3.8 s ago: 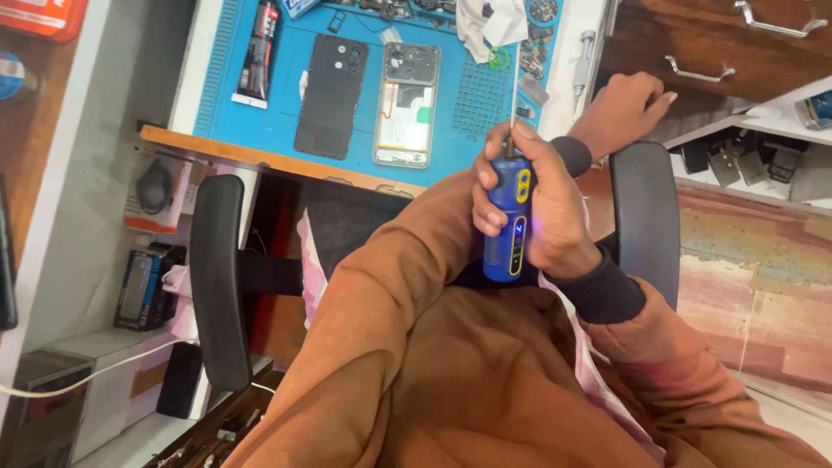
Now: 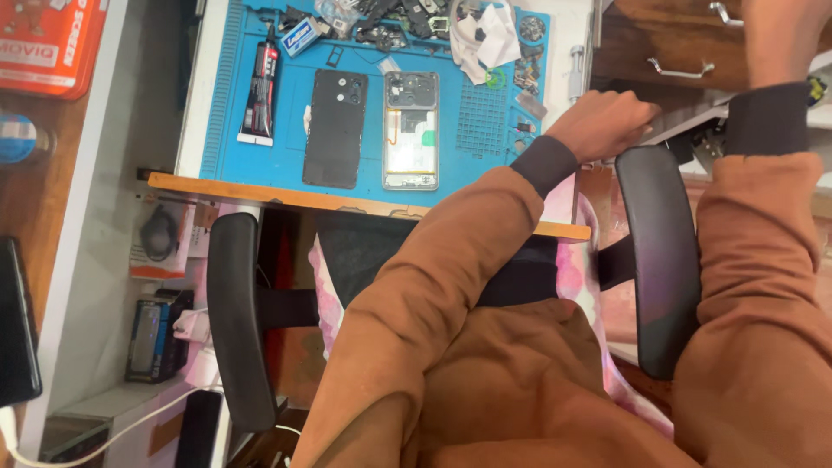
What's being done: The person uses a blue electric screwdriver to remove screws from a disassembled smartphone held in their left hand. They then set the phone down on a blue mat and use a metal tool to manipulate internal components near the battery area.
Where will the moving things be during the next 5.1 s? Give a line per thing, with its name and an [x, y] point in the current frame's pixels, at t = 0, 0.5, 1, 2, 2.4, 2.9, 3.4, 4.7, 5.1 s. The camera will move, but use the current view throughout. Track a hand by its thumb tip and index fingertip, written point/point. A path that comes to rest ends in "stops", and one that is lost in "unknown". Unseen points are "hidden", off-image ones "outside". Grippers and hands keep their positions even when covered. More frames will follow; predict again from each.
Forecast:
small white piece: hidden hidden outside outside outside outside [671, 11] hidden hidden
left hand: [646, 129]/[639, 122] [654, 136]/[645, 130] [652, 133]/[643, 128] [647, 135]/[635, 128] [644, 134]/[631, 133] [643, 135]/[635, 130] [633, 108]/[633, 98] [596, 29]/[596, 18] [423, 89]/[421, 72]

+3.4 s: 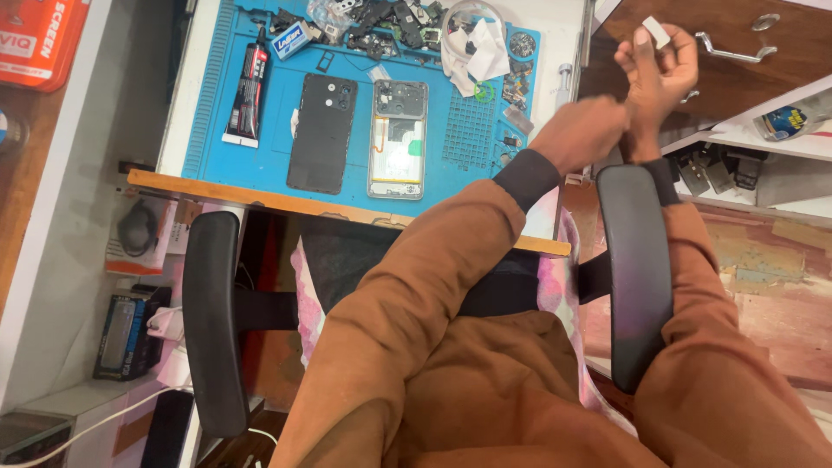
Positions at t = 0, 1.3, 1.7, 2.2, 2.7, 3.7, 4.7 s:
slim silver precision screwdriver: [564, 90] [564, 90] [564, 90] [485, 104] [370, 72] [340, 86] [341, 95]
left hand: [617, 125]/[618, 116] [580, 46]/[581, 36] [407, 96]/[406, 78] [381, 127]/[360, 67] [375, 143]/[348, 71] [341, 157]/[327, 100] [351, 169]/[340, 107]
right hand: [645, 33]/[655, 31] [583, 159]/[581, 154] [643, 82]/[641, 73] [510, 94]/[525, 93] [413, 71]/[427, 12] [410, 81]/[378, 33] [417, 91]/[379, 45]

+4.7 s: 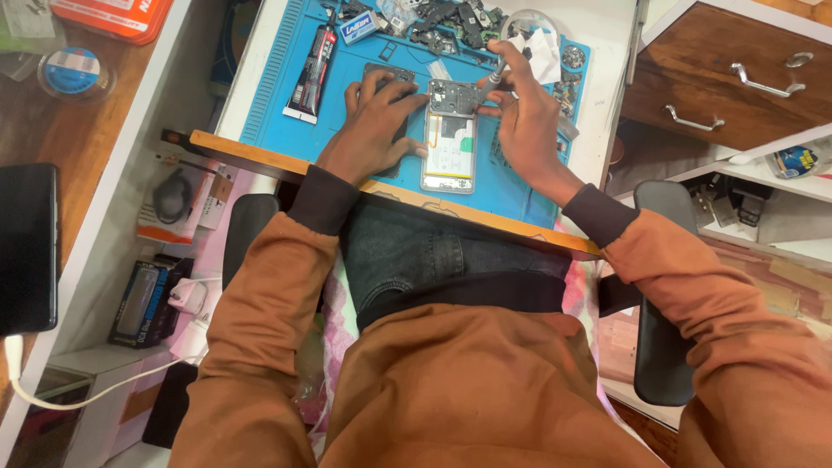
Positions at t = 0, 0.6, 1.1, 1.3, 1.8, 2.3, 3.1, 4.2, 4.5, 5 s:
left hand: [424, 161]/[424, 99] [425, 160]/[425, 98] [424, 161]/[423, 101] [424, 162]/[424, 102] [423, 159]/[424, 106] [424, 122]/[422, 104] [439, 129]/[439, 113] [444, 140]/[443, 126] [445, 139]/[442, 127] [448, 136]/[444, 115]
right hand: [509, 91]/[492, 42] [468, 99]/[487, 56] [523, 82]/[501, 31] [516, 79]/[502, 32] [516, 77]/[494, 37] [524, 81]/[495, 38] [502, 83]/[508, 19] [506, 88]/[523, 29] [501, 87]/[517, 28] [490, 90]/[513, 32]

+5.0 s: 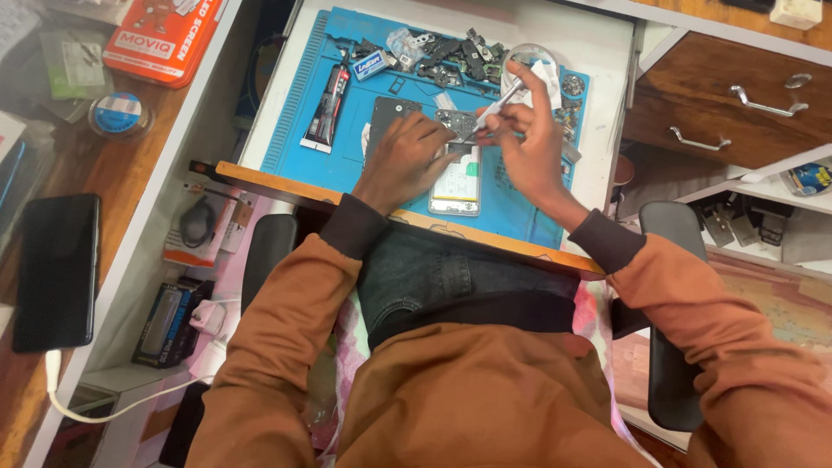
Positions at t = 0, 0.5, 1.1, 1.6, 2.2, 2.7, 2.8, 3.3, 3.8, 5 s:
slim silver precision screwdriver: [501, 103] [484, 98] [462, 104] [473, 103] [477, 107] [472, 105] [474, 105] [473, 107] [473, 112] [496, 96]
left hand: [455, 160]/[450, 141] [411, 140]/[395, 136] [401, 153]/[387, 143] [397, 133]/[389, 128] [401, 140]/[394, 131] [403, 147]/[393, 140] [407, 143]/[397, 137] [513, 250]/[541, 226] [450, 156]/[441, 152] [447, 161]/[442, 150]
right hand: [493, 117]/[512, 64] [479, 116]/[487, 64] [469, 114]/[450, 80] [483, 109]/[465, 72] [479, 117]/[470, 77] [489, 120]/[470, 71] [493, 117]/[473, 69] [467, 127]/[470, 73] [489, 119]/[468, 76] [493, 107]/[510, 54]

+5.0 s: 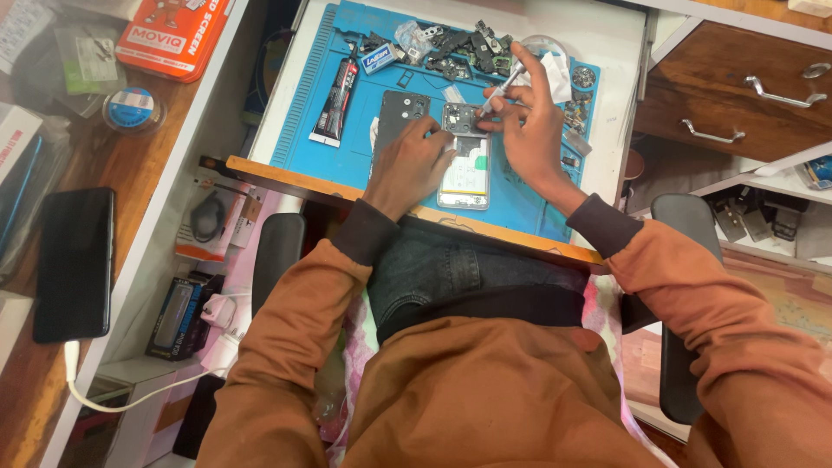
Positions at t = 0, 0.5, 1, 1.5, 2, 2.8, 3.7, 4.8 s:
slim silver precision screwdriver: [502, 88] [500, 88] [512, 85] [518, 83] [514, 76] [499, 73] stops
left hand: [453, 155]/[448, 143] [455, 154]/[451, 145] [461, 134]/[456, 133] [466, 130]/[462, 122] [458, 136]/[460, 124] [397, 124]/[399, 111] [402, 160]/[388, 146] [421, 141]/[408, 132]
right hand: [499, 100]/[516, 45] [497, 101]/[513, 47] [504, 97]/[527, 47] [513, 90]/[537, 38] [510, 82]/[528, 28] [475, 84]/[492, 46] [526, 76]/[499, 41] [523, 83]/[505, 32]

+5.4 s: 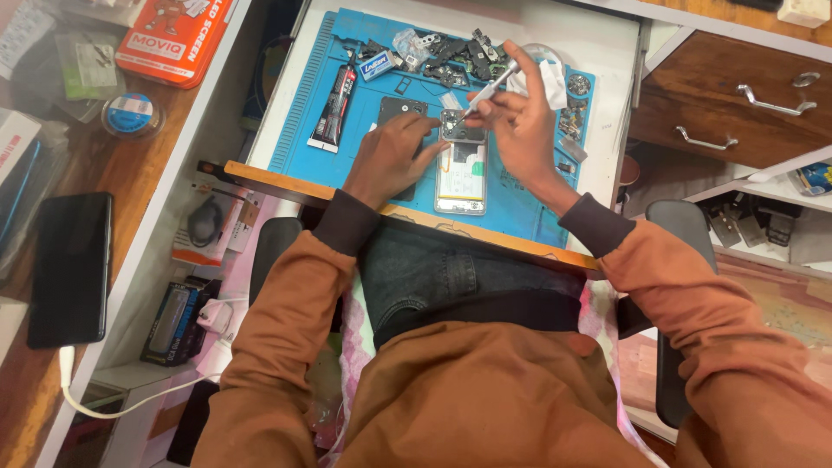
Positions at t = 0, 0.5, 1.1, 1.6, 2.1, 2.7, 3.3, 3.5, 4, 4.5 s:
slim silver precision screwdriver: [491, 87] [500, 80] [471, 90] [478, 94] [482, 92] [489, 85] [494, 78] [487, 79] [473, 89] [467, 95]
left hand: [448, 144]/[436, 126] [404, 132]/[399, 126] [400, 146]/[392, 140] [399, 149]/[388, 140] [401, 132]/[390, 127] [421, 136]/[410, 126] [412, 132]/[409, 126] [408, 138]/[400, 130] [407, 143]/[398, 134] [404, 130]/[392, 126]
right hand: [482, 105]/[510, 47] [494, 87]/[520, 33] [471, 102]/[466, 62] [496, 93]/[475, 54] [497, 91]/[485, 50] [485, 95]/[499, 46] [484, 91]/[507, 38] [480, 94]/[496, 41] [456, 100]/[458, 54] [484, 95]/[461, 61]

